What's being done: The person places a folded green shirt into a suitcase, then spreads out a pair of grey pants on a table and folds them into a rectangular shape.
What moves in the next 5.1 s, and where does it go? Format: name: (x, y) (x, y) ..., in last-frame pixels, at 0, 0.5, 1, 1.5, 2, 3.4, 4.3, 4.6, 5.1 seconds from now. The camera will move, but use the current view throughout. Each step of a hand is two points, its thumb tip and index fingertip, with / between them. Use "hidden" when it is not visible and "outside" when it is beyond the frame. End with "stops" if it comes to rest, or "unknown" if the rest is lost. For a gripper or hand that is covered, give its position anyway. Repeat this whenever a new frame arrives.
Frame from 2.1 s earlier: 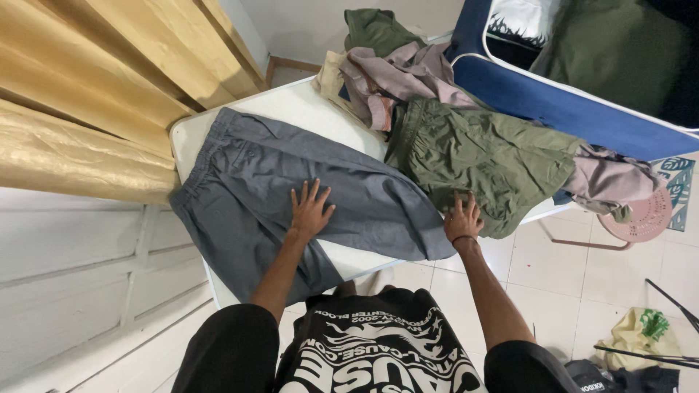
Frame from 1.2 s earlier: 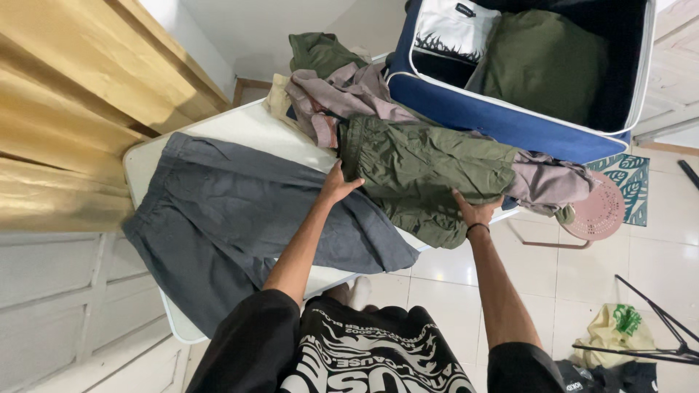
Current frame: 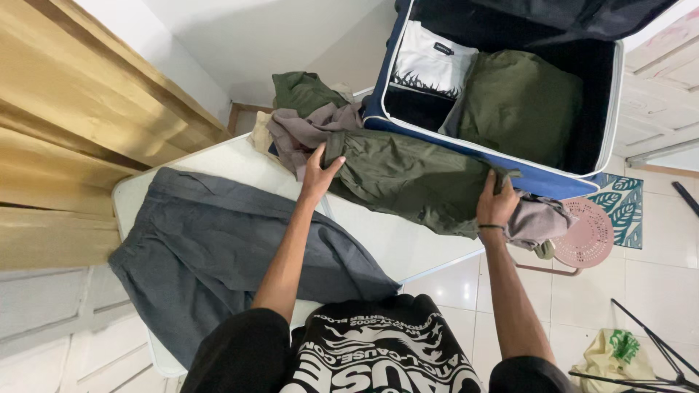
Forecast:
olive green shorts: (413, 180) (411, 180) (409, 181) (404, 183) (410, 179) (390, 189) stops
left hand: (343, 158)/(336, 145) (368, 170)/(380, 150) (387, 175)/(388, 151) (385, 174)/(383, 152) (371, 180)/(375, 159) (217, 223)/(208, 199) (212, 215)/(198, 193) (262, 247)/(259, 223) (270, 245)/(264, 219)
right hand: (493, 169)/(495, 176) (474, 177)/(505, 179) (421, 188)/(432, 165) (419, 185)/(427, 167) (407, 183)/(411, 167) (308, 240)/(312, 221) (304, 241)/(306, 215) (312, 237)/(309, 214) (375, 281)/(386, 255)

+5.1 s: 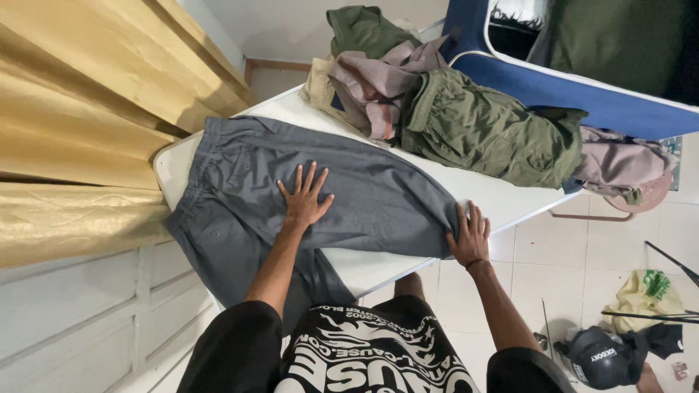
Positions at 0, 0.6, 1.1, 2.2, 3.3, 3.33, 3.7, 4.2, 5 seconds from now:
grey pants: (289, 199) (303, 204) (309, 207) (292, 203) (294, 196) (293, 194) (287, 184) (289, 186) (293, 185)
left hand: (331, 198)/(325, 170) (379, 206)/(373, 191) (463, 225)/(446, 228) (372, 216)/(370, 191) (271, 168)/(254, 151) (269, 167)/(251, 149) (256, 156)/(240, 138) (338, 173)/(330, 144) (340, 197)/(334, 172)
right hand: (446, 233)/(461, 207) (462, 226)/(468, 214) (456, 211)/(466, 194) (421, 232)/(427, 208) (388, 190)/(400, 166) (386, 188)/(398, 164) (377, 181)/(391, 157) (385, 180)/(399, 157) (440, 195)/(452, 176)

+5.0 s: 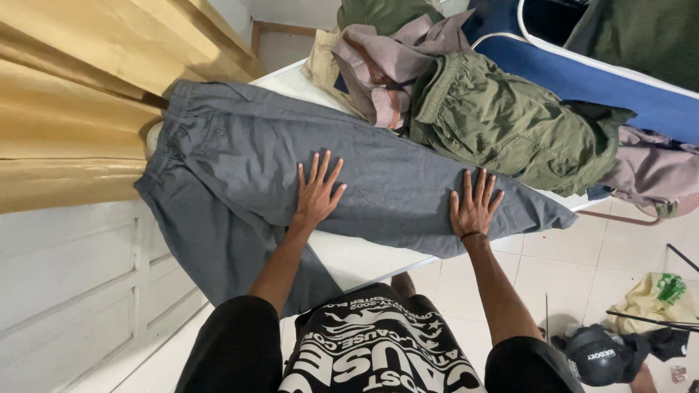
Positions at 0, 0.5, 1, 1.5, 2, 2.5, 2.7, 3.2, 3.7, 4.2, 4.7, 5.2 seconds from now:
grey pants: (293, 175) (300, 180) (301, 185) (300, 184) (294, 182) (292, 182) (293, 185) (298, 188) (296, 186) (290, 185) (286, 185) (282, 190)
left hand: (344, 187)/(340, 160) (305, 184)/(287, 158) (305, 187)/(288, 162) (299, 185)/(284, 160) (263, 166)/(244, 142) (267, 165)/(247, 141) (316, 163)/(307, 138) (332, 160)/(326, 135) (341, 164)/(335, 140) (348, 185)/(343, 160) (265, 173)/(247, 151) (314, 201)/(308, 178)
right hand: (454, 193)/(469, 172) (393, 201)/(404, 178) (398, 210)/(411, 186) (367, 195)/(377, 170) (324, 185)/(328, 160) (376, 175)/(390, 150) (376, 175)/(392, 151) (427, 189)/(447, 166) (451, 191)/(478, 172) (467, 198)/(492, 179) (469, 199)/(492, 180) (348, 210)/(355, 186)

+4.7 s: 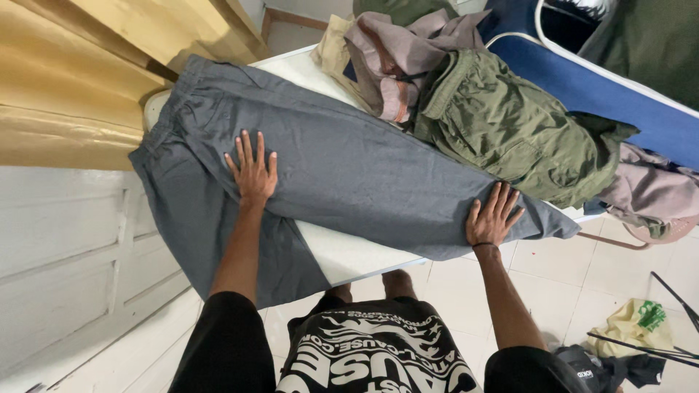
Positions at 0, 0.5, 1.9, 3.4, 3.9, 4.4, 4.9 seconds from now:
grey pants: (297, 169) (292, 174) (286, 178) (330, 176) (332, 179) (338, 185) (356, 186)
left hand: (276, 156)/(261, 132) (323, 189)/(319, 164) (169, 225)/(157, 217) (319, 220)/(304, 217) (316, 244)/(303, 234) (351, 235)/(338, 245) (419, 183)/(415, 188)
right hand: (476, 201)/(501, 184) (356, 200)/(365, 177) (326, 208)/(337, 182) (326, 248)/(344, 215) (331, 255)/(339, 227) (346, 282)/(360, 238) (435, 250)/(443, 230)

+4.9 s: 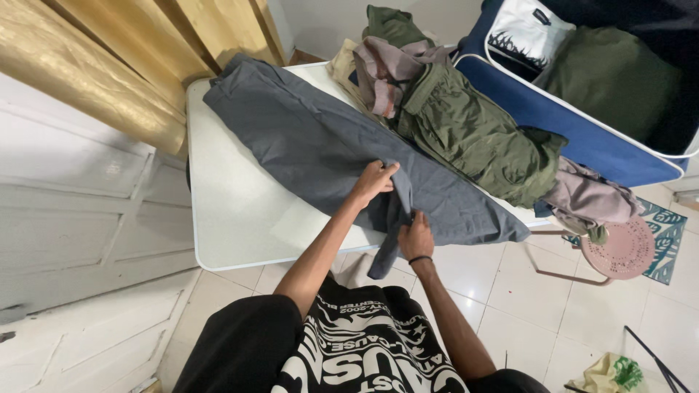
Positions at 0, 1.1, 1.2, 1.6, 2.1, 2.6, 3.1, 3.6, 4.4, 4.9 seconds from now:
grey pants: (344, 162) (354, 165) (352, 163) (353, 162) (358, 166) (339, 171) (333, 170) (335, 164) (333, 161) (335, 154)
left hand: (395, 163)/(393, 171) (370, 172)/(384, 150) (364, 169)/(381, 150) (356, 170)/(374, 152) (337, 158)/(335, 133) (282, 159)/(271, 140) (265, 135)/(271, 111) (255, 115)/(253, 105) (238, 110)/(243, 85) (236, 87)/(234, 71)
right hand: (406, 226)/(414, 209) (442, 233)/(453, 223) (460, 223)/(471, 215) (482, 221)/(484, 213) (472, 220)/(476, 209) (442, 198)/(449, 185) (446, 197)/(454, 187) (480, 204)/(488, 202) (486, 186)/(493, 184) (500, 177)/(503, 181)

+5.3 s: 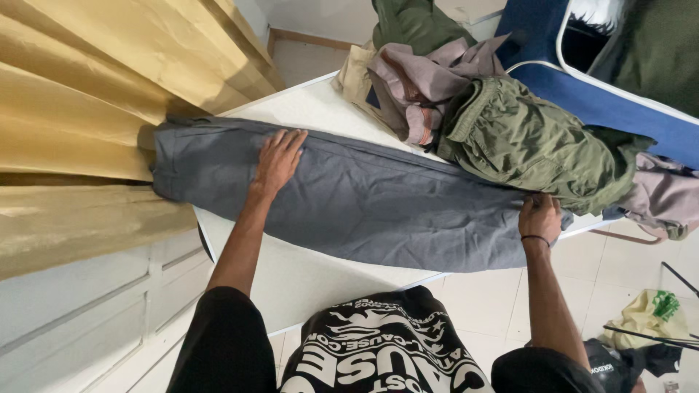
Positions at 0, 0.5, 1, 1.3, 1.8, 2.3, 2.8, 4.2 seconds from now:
grey pants: (347, 199) (348, 199) (351, 197) (347, 198) (347, 198) (347, 198) (347, 198) (310, 193)
left hand: (301, 153)/(304, 134) (310, 136)/(306, 132) (371, 181)/(375, 162) (391, 189)/(392, 165) (394, 197)/(395, 171) (391, 224)/(389, 200) (296, 203)/(281, 183) (146, 125)/(136, 122)
right hand: (528, 198)/(536, 196) (532, 193)/(540, 195) (481, 205)/(500, 198) (486, 209)/(506, 192) (504, 211)/(531, 203) (439, 224)/(450, 203) (451, 226)/(464, 205) (328, 189)/(336, 167)

